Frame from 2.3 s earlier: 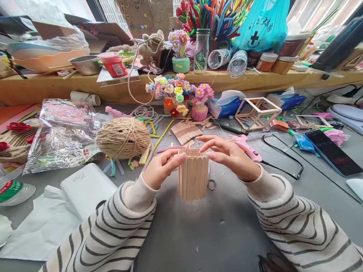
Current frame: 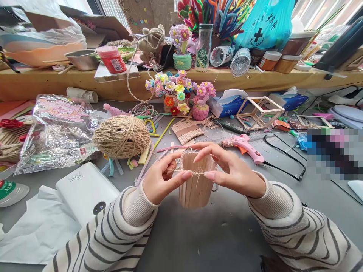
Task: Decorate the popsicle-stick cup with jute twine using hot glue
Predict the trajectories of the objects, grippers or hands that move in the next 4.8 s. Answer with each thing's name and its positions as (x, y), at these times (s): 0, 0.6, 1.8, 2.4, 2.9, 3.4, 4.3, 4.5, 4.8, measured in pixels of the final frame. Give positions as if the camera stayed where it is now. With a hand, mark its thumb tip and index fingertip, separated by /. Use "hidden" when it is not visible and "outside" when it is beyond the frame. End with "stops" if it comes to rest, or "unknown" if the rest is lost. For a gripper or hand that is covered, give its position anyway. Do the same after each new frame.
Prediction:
strand of jute twine: (190, 173) (189, 172) (188, 189) stops
left hand: (193, 171)/(188, 155) (191, 169)/(188, 154) (188, 192)/(185, 160) (192, 190)/(186, 160) (193, 192)/(187, 161) (192, 192)/(186, 160) (190, 190)/(187, 160) (186, 184)/(188, 159) (185, 184)/(187, 161)
right hand: (203, 176)/(198, 164) (209, 170)/(202, 155) (211, 200)/(205, 191) (209, 198)/(203, 195) (207, 198)/(201, 196) stops

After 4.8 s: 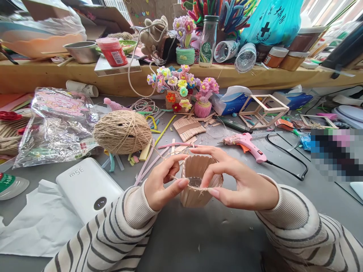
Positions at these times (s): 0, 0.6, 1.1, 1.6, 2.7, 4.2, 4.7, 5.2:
strand of jute twine: (190, 187) (191, 186) (191, 185) (188, 179) (191, 186) stops
right hand: (208, 194)/(204, 193) (209, 192)/(206, 193) (207, 191)/(205, 185) (213, 175)/(212, 171) (217, 190)/(210, 189) (221, 191)/(212, 186) (218, 191)/(212, 190) (217, 190)/(213, 190)

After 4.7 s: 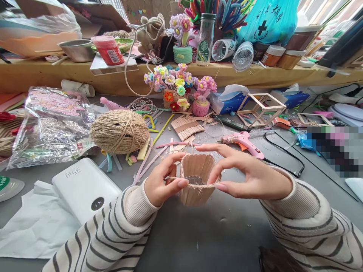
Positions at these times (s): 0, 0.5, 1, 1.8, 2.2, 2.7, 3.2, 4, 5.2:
right hand: (216, 189)/(211, 188) (215, 188)/(211, 188) (215, 188)/(212, 189) (211, 191)/(207, 190) (210, 192)/(205, 190) (208, 189)/(205, 192) (209, 190)/(208, 192) (203, 191)/(200, 192) (201, 188)/(197, 189)

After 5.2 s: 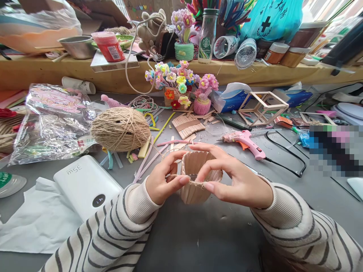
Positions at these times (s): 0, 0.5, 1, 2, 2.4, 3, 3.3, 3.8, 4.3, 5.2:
popsicle-stick cup: (199, 178) (195, 166) (197, 166) (198, 159) (200, 159) (200, 159) (200, 158) (204, 158) (206, 156) (208, 159)
strand of jute twine: (191, 182) (182, 148) (188, 152) (188, 152) (192, 153) (193, 152) (195, 156) (202, 152) (205, 148) (207, 159)
left hand: (188, 177)/(190, 155) (179, 143)/(184, 146) (188, 146)/(186, 146) (193, 154)/(182, 141) (188, 156)/(189, 151) (191, 152)/(192, 151) (196, 157)/(193, 156) (201, 152)/(199, 152) (204, 147)/(201, 149) (208, 160)/(206, 160)
right hand: (202, 186)/(198, 187) (196, 170)/(203, 138) (194, 174)/(203, 135) (194, 170)/(200, 142) (196, 169)/(200, 141) (197, 170)/(201, 141) (201, 171)/(199, 140) (212, 149)/(210, 146) (237, 120)/(237, 122) (211, 159)/(209, 160)

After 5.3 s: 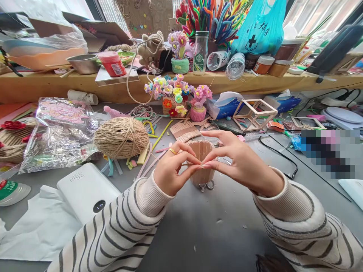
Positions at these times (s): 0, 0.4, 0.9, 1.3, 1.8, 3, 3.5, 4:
popsicle-stick cup: (202, 164) (201, 163) (201, 164) (202, 164) (201, 164) (194, 181) stops
strand of jute twine: (201, 165) (198, 165) (196, 166) (197, 167) (197, 169) (192, 160) (195, 159) (190, 158)
left hand: (201, 165)/(200, 166) (199, 167)/(198, 163) (193, 166)/(192, 162) (195, 169)/(195, 163) (197, 169)/(194, 165) (182, 162)/(194, 159) (181, 161)/(195, 162) (179, 161)/(191, 162)
right hand: (204, 164)/(203, 166) (206, 162)/(206, 167) (207, 163)/(207, 167) (207, 163)/(207, 167) (208, 167)/(208, 171) (199, 161)/(201, 166) (198, 159)/(199, 162) (193, 174)/(193, 160)

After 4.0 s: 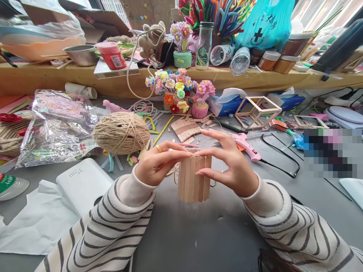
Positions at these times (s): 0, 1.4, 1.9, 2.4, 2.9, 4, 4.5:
popsicle-stick cup: (195, 177) (194, 184) (195, 184) (195, 184) (195, 183) (186, 176) (186, 175)
strand of jute twine: (193, 155) (190, 179) (191, 179) (191, 180) (191, 178) (177, 158) (178, 158)
left hand: (181, 157)/(194, 158) (171, 183)/(185, 179) (178, 189)/(188, 180) (179, 190)/(188, 180) (181, 189)/(187, 178) (171, 173)/(174, 159) (171, 172)/(175, 157)
right hand: (196, 171)/(196, 157) (203, 198)/(210, 175) (200, 200)/(208, 175) (212, 205)/(213, 155) (214, 196)/(213, 153) (187, 201)/(196, 147) (188, 196)/(195, 149)

